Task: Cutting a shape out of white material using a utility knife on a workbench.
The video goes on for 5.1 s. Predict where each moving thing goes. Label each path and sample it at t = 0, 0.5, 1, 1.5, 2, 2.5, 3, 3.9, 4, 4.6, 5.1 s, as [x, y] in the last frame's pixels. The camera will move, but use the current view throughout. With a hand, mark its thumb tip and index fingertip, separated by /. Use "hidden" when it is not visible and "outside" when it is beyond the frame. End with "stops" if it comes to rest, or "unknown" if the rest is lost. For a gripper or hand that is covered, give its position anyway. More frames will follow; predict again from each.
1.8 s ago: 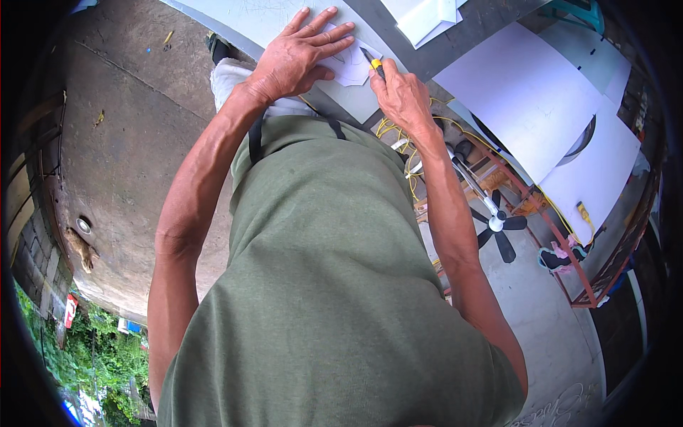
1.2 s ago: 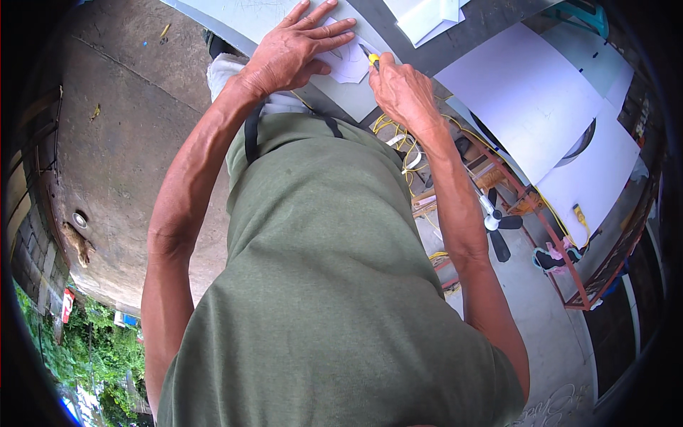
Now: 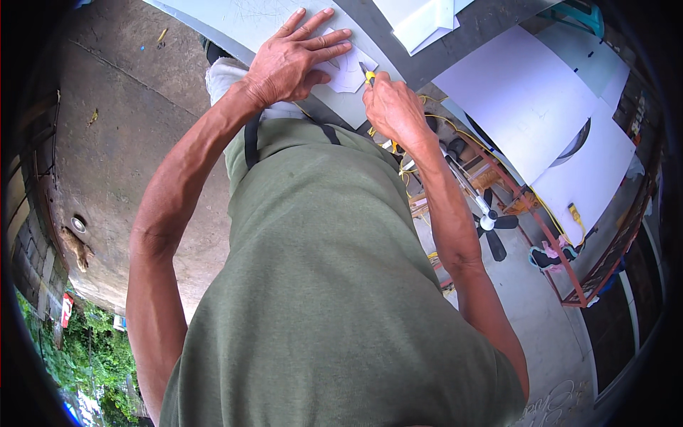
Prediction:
small white card with cutout: [346, 64] [352, 71] [354, 75] stops
left hand: [319, 77]/[352, 44] [335, 88]/[354, 54] [335, 89]/[354, 58] [334, 90]/[354, 58] [342, 95]/[353, 56] [346, 101]/[355, 54] [347, 103]/[353, 56] unknown
right hand: [367, 89]/[381, 95] [379, 81]/[393, 85] [369, 92]/[383, 98] [366, 98]/[377, 104] [379, 87]/[394, 87] [370, 92]/[385, 95] [368, 96]/[383, 101] [367, 98]/[382, 103] [368, 97]/[382, 103] [370, 94]/[385, 98] [367, 99]/[381, 105]

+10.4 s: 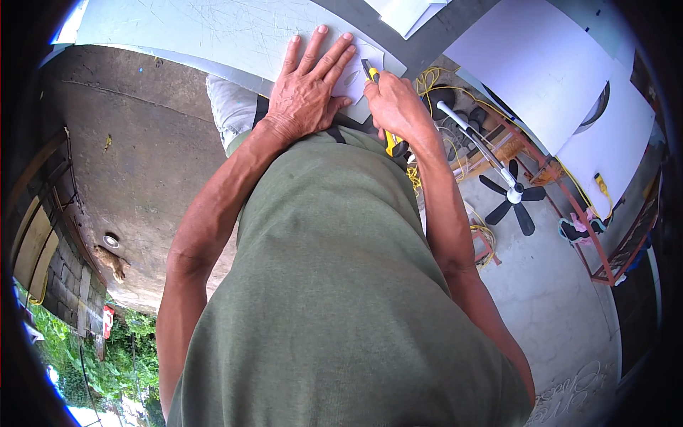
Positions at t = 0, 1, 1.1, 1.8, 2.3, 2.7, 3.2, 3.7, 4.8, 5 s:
yellow and black utility knife: [375, 77] [368, 78] [370, 79] [370, 112] [428, 100] [423, 106] [435, 106] [432, 98] [373, 77] [358, 67]
small white card with cutout: [359, 66] [357, 65] [357, 65] [326, 59] [340, 62] [343, 73] [334, 77] [337, 58] [320, 27] [319, 29]
left hand: [350, 102]/[355, 48] [347, 97]/[353, 44] [350, 95]/[349, 40] [319, 64]/[311, 50] [292, 74]/[321, 65] [297, 81]/[306, 84] [290, 89]/[293, 62] [287, 94]/[283, 35] [296, 48]/[289, 14] [291, 60]/[288, 32]
right hand: [367, 84]/[376, 98] [362, 86]/[370, 94] [362, 87]/[367, 98] [353, 91]/[359, 104] [421, 80]/[412, 86] [409, 100]/[407, 80] [396, 113]/[413, 73] [395, 94]/[415, 64] [361, 68]/[368, 66] [348, 72]/[358, 72]

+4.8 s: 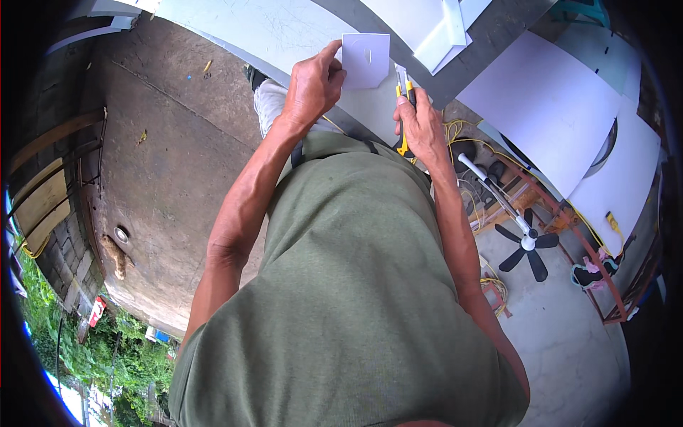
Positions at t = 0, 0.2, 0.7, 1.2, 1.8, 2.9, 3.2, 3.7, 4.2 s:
yellow and black utility knife: [406, 107] [393, 98] [375, 88] [375, 88] [373, 87] [366, 80] [411, 93] [407, 93] [409, 80]
left hand: [344, 75]/[341, 45] [338, 84]/[340, 58] [341, 111]/[353, 86] unknown
right hand: [396, 97]/[401, 98] [384, 101]/[393, 103] [367, 92]/[379, 89] [367, 94]/[378, 88] [364, 93]/[377, 88] [368, 90]/[381, 87] [395, 80]/[404, 90] [391, 82]/[401, 88] [387, 69]/[398, 67]

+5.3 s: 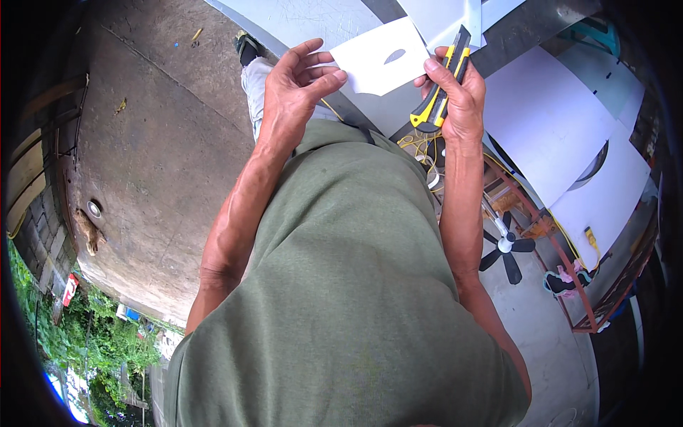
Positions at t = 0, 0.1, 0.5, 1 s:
left hand: [340, 73]/[323, 46] [350, 79]/[337, 52] [352, 88]/[350, 61] [338, 79]/[334, 42]
right hand: [429, 63]/[433, 53] [433, 65]/[436, 54] [438, 71]/[440, 55] [409, 91]/[429, 69]

